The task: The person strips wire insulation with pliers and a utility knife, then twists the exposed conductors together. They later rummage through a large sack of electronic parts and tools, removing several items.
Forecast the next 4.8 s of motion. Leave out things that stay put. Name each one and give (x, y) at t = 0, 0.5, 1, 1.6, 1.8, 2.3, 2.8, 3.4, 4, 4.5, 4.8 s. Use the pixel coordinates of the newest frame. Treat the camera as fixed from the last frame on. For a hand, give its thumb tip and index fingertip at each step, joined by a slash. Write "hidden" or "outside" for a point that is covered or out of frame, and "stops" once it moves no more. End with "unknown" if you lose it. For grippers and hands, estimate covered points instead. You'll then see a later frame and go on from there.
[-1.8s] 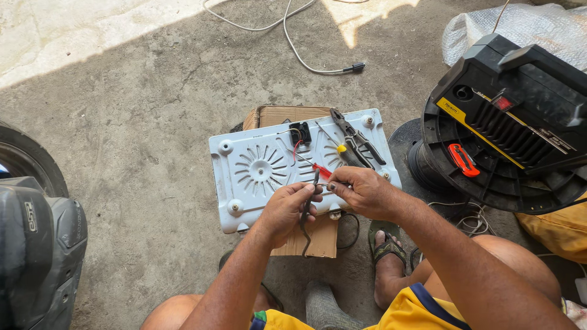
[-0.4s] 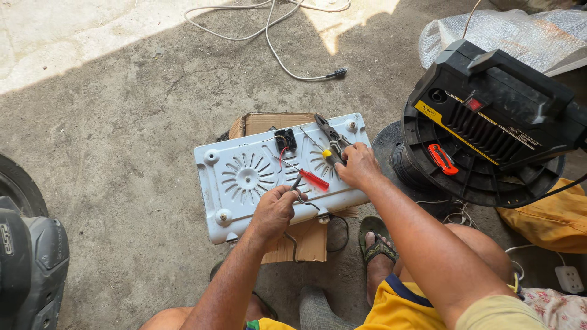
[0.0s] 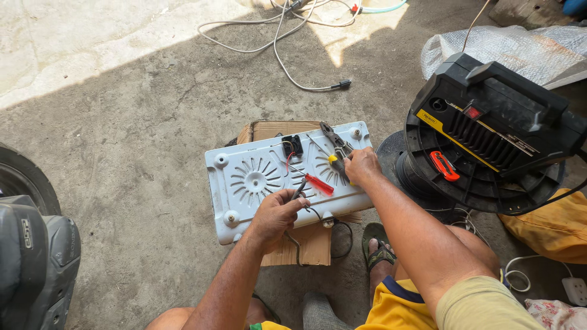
black-handled pliers: (338, 144) (355, 140) (375, 124) (344, 197) (346, 199) (336, 199) (335, 198) (329, 198) (308, 188) (310, 193) (310, 195)
left hand: (304, 201)/(306, 201) (298, 194)/(303, 198) (296, 196)/(294, 191) (300, 190)/(304, 189) (305, 190)/(306, 188) (309, 197)/(309, 195) (311, 197)/(310, 196) (312, 197)/(315, 201) (295, 188)/(298, 197) (289, 195)/(293, 200) (293, 198)/(297, 202)
right hand: (346, 160)/(353, 159) (342, 162)/(364, 161) (360, 144)/(364, 152) (370, 231)/(345, 213) (371, 232)/(344, 213) (363, 231)/(339, 213) (356, 228)/(351, 225) (337, 214)/(348, 214) (319, 204)/(329, 204) (320, 217)/(324, 217) (324, 218)/(324, 210)

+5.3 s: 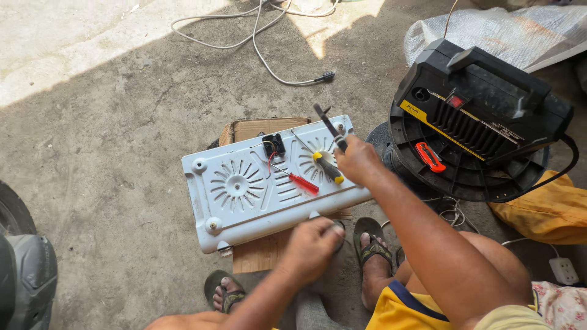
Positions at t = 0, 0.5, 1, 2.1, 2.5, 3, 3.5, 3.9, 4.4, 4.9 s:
short dark appliance cord: (338, 229) (287, 232) (295, 232) (290, 237) (291, 246) (299, 248) (279, 247) stops
left hand: (334, 217)/(333, 220) (286, 203)/(300, 201) (293, 197)/(303, 191) (280, 176)/(287, 183) (301, 191)/(307, 194) (314, 192)/(319, 197) (285, 190)/(292, 195) stops
right hand: (331, 152)/(343, 150) (339, 146)/(345, 125) (321, 203)/(315, 190) (309, 216)/(313, 212) (319, 192)/(316, 185) (313, 163)/(314, 180) (344, 148)/(348, 145) (327, 160)/(331, 153) (304, 171)/(300, 169) (337, 161)/(343, 152)

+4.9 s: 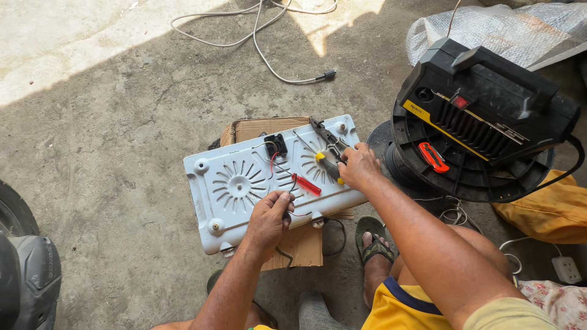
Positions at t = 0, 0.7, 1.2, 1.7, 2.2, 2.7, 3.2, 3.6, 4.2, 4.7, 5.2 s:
black-handled pliers: (329, 139) (350, 131) (340, 175) (326, 197) (321, 196) (320, 197) (332, 163) (324, 191) (319, 200) (317, 205) (337, 165)
short dark appliance cord: (285, 254) (284, 254) (290, 254) (289, 253) (288, 255) (287, 255) (291, 256) (291, 250) (287, 255) (293, 254) (294, 263)
left hand: (286, 194)/(295, 201) (283, 190)/(291, 196) (282, 186)/(291, 191) (285, 186)/(295, 192) (285, 192)/(300, 191) (283, 192)/(298, 191) (290, 193)/(302, 197) (284, 191)/(293, 192) (285, 191)/(296, 201) (277, 183)/(283, 210) (280, 187)/(283, 219)
right hand: (339, 165)/(345, 157) (364, 136)/(362, 152) (350, 210)/(334, 191) (346, 230)/(324, 204) (341, 228)/(335, 223) (345, 232)/(330, 222) (339, 191)/(346, 192) (344, 220)/(327, 205) (342, 229)/(335, 224) (335, 235)/(331, 230) (352, 190)/(348, 185)

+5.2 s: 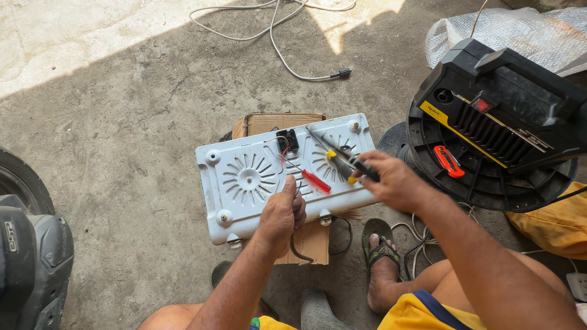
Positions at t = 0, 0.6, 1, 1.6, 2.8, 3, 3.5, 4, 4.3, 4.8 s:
black-handled pliers: (343, 156) (346, 159) (334, 189) (335, 184) (325, 191) (324, 191) (327, 194) (325, 193) (330, 181) (354, 151)
short dark appliance cord: (295, 251) (293, 237) (290, 234) (290, 233) (296, 235) (295, 236) (295, 243) (299, 239) (304, 247) (302, 249)
left hand: (286, 176)/(287, 208) (289, 187)/(290, 189) (289, 185)/(281, 184) (289, 190)/(282, 184) (294, 181)/(294, 183) (296, 183)/(299, 191) (303, 184)/(307, 200) (296, 179)/(304, 198) (293, 179)/(294, 204) (302, 198)/(310, 204)
right hand: (357, 184)/(354, 179) (361, 192)/(347, 179) (356, 222)/(338, 207) (356, 215)/(342, 207) (339, 217)/(334, 208) (342, 218)/(336, 209) (346, 225)/(339, 220) (342, 223)/(335, 216) (345, 194)/(348, 192) (363, 176)/(367, 168)

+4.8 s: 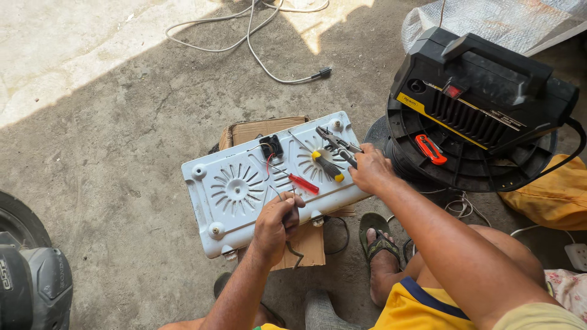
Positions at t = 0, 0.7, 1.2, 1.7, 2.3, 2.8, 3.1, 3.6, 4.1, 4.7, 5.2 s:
black-handled pliers: (340, 147) (343, 149) (343, 149) (343, 149) (343, 149) (343, 149) (343, 149) (343, 149) (335, 145) (420, 220) (408, 232)
short dark appliance cord: (293, 251) (270, 249) (271, 256) (273, 262) (415, 263) (383, 258) (366, 259) (341, 252) (332, 255) (344, 262) (361, 261)
long black pressure washer cord: (537, 177) (537, 177) (537, 177) (540, 200) outside outside (509, 255) (437, 233) (424, 232) (489, 250) (529, 249)
left hand: (288, 200)/(297, 205) (257, 188)/(259, 191) unknown
right hand: (351, 170)/(355, 161) (356, 158)/(350, 130) (444, 244)/(442, 243) (428, 263)/(425, 261) (462, 226)/(449, 221) (395, 220)/(397, 217) (369, 219)/(373, 216) (351, 170)/(355, 164) (344, 169)/(354, 160) (419, 244)/(406, 234) (410, 267)/(392, 236)

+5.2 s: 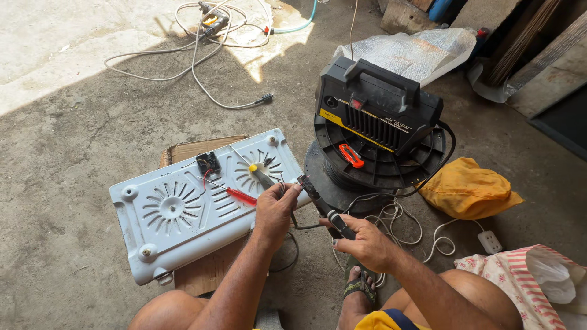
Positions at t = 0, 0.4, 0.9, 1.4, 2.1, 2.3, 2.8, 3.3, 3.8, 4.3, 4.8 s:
black-handled pliers: (326, 210) (322, 211) (322, 210) (322, 209) (370, 173) (356, 182) (321, 183) (342, 180) (340, 181) (334, 205) (330, 210)
short dark appliance cord: (295, 248) (294, 249) (293, 249) (281, 253) (282, 256) (287, 254) (304, 252) (310, 248) (309, 249) (296, 251) (296, 249)
long black pressure washer cord: (390, 194) (384, 197) (383, 196) (383, 195) (364, 222) (401, 195) (390, 192) (392, 191) (393, 196) (387, 195) (385, 194)
left hand: (298, 186)/(299, 194) (299, 192)/(301, 198) (300, 196)/(302, 202) (298, 189)/(307, 204) (287, 189)/(294, 215) (280, 184)/(304, 202) (297, 181)/(325, 198) (308, 206)/(323, 196) (317, 204)/(317, 203) (301, 191)/(306, 194) (306, 203)/(310, 204)
right hand: (335, 246)/(321, 222) (332, 245)/(321, 224) (331, 241)/(331, 237) (330, 237)/(334, 240) (361, 204)/(361, 196) (351, 214)/(351, 205) (317, 215)/(316, 207) (337, 206)/(333, 202) (335, 211)/(331, 204) (346, 235)/(340, 218) (344, 235)/(342, 226)

